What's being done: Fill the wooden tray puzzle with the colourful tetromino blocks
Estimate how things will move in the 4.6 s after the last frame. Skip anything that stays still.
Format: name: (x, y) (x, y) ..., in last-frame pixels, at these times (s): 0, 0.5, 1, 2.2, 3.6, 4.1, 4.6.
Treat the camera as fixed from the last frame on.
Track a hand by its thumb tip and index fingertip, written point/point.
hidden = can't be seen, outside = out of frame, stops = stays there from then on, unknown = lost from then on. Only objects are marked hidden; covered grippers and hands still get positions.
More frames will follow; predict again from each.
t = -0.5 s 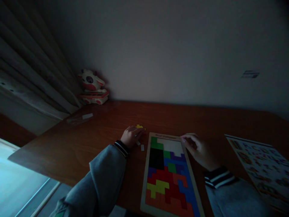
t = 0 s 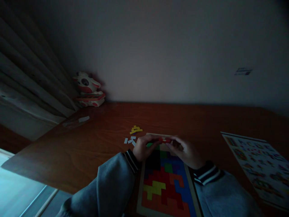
orange-red puzzle block: (164, 140) (175, 142) stops
yellow puzzle block: (139, 130) (139, 130) (139, 130) (139, 130) (141, 134) (142, 135) (157, 142)
left hand: (161, 143)/(162, 139) (157, 148)/(161, 146) (157, 148)/(161, 147) (137, 132)/(138, 127) (141, 135)/(143, 130) (143, 136)/(144, 130) (156, 144)/(157, 138)
right hand: (168, 144)/(165, 140) (181, 143)/(176, 142) (173, 143)/(174, 138) (177, 140)/(175, 140) (178, 139)/(176, 140) (177, 139)/(176, 140) (173, 142)/(171, 141)

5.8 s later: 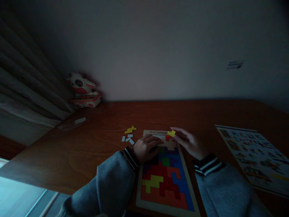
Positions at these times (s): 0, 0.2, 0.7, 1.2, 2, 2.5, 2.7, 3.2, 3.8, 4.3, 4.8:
yellow puzzle block: (172, 133) (173, 135) (171, 142) (172, 143) (172, 146) stops
yellow puzzle block: (129, 131) (129, 131) (129, 131) (129, 131) (129, 131) (129, 131) (129, 131) (129, 131) (142, 133) (157, 136) (162, 136)
left hand: (159, 148)/(164, 144) (160, 148)/(164, 145) (160, 148)/(164, 146) (159, 149)/(163, 147) (160, 149)/(162, 148) (160, 149)/(163, 147) (152, 145)/(156, 142) (129, 133)/(130, 128) (132, 132)/(134, 130) (155, 138)/(154, 137) (155, 144)/(156, 137)
right hand: (174, 136)/(171, 129) (174, 137)/(173, 134) (172, 141)/(174, 142) (172, 144)/(172, 138) (179, 143)/(172, 143) (178, 141)/(171, 138) (177, 140)/(171, 137) (176, 139)/(172, 137) (176, 138)/(172, 137) (164, 136)/(161, 136) (169, 135)/(168, 135)

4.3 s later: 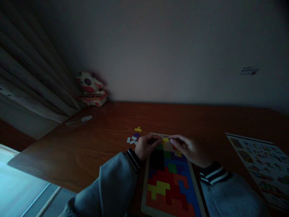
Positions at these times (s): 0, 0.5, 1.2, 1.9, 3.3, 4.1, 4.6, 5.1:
yellow puzzle block: (166, 140) (171, 141) (172, 140) (172, 140) (165, 142) stops
left hand: (163, 142)/(161, 140) (162, 148)/(163, 141) (154, 145)/(156, 142) (158, 148)/(160, 146) (160, 152)/(163, 150) (160, 152)/(164, 149) (160, 151)/(161, 145) (155, 145)/(155, 142)
right hand: (172, 141)/(168, 140) (178, 140)/(175, 140) (178, 141)/(176, 140) (177, 142)/(175, 139) (166, 140)/(166, 140) (175, 142)/(173, 139) (175, 141)/(173, 141) (178, 137)/(175, 137)

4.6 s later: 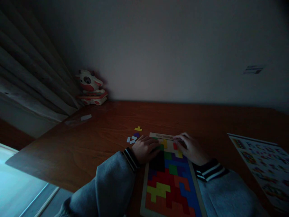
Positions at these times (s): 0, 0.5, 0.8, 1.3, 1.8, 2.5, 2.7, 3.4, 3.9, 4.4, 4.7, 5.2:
yellow puzzle block: (164, 143) (164, 143) (165, 143) (164, 142) (176, 134) (171, 138) (169, 143) (170, 148) (169, 148) (169, 145) stops
left hand: (160, 151)/(161, 145) (155, 145)/(156, 142) (158, 151)/(161, 146) (159, 153)/(161, 149) (173, 174)/(179, 164) (162, 148)/(164, 145) (161, 147)/(163, 143) (167, 159)/(169, 156) (166, 158)/(168, 155) (166, 158)/(168, 153) stops
right hand: (176, 141)/(174, 141) (179, 137)/(175, 137) (169, 146)/(164, 140) (171, 144)/(165, 141) (178, 135)/(175, 130) (174, 139)/(175, 139) (171, 143)/(174, 145) (176, 141)/(175, 142) (172, 145)/(170, 143) (175, 141)/(172, 141) (175, 141)/(172, 141) (170, 146)/(169, 143)

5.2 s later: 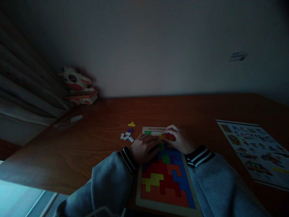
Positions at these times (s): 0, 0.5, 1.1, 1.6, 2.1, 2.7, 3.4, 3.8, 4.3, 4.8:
yellow puzzle block: (161, 137) (161, 136) (160, 131) (160, 133) (161, 135) (161, 135) (159, 137) stops
left hand: (159, 150)/(163, 143) (157, 148)/(163, 138) (158, 149)/(161, 137) (160, 151)/(164, 141) (161, 153)/(164, 140) (161, 152)/(164, 142) (161, 151)/(162, 143) (156, 147)/(158, 139) (150, 146)/(157, 143) (151, 146)/(155, 143)
right hand: (163, 138)/(162, 135) (163, 138)/(162, 134) (163, 132)/(163, 132) (167, 134)/(166, 133) (168, 138)/(166, 135) (165, 139)/(164, 135) (167, 137)/(167, 135) (169, 134)/(168, 134) (168, 134)/(166, 134) (162, 143)/(157, 138)

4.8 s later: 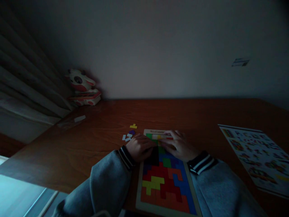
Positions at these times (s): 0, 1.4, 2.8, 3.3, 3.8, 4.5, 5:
purple puzzle block: (132, 132) (137, 132) (169, 137) (166, 139) stops
left hand: (152, 148)/(156, 146) (144, 133)/(142, 132) (157, 145)/(161, 143) (158, 147)/(164, 144) (154, 149)/(166, 147) (154, 147)/(166, 147) (133, 140)/(135, 133)
right hand: (163, 146)/(158, 141) (171, 133)/(169, 134) (168, 143)/(168, 140) (169, 144)/(166, 138) (170, 137)/(169, 136) (169, 138)/(170, 139) (172, 135)/(171, 137)

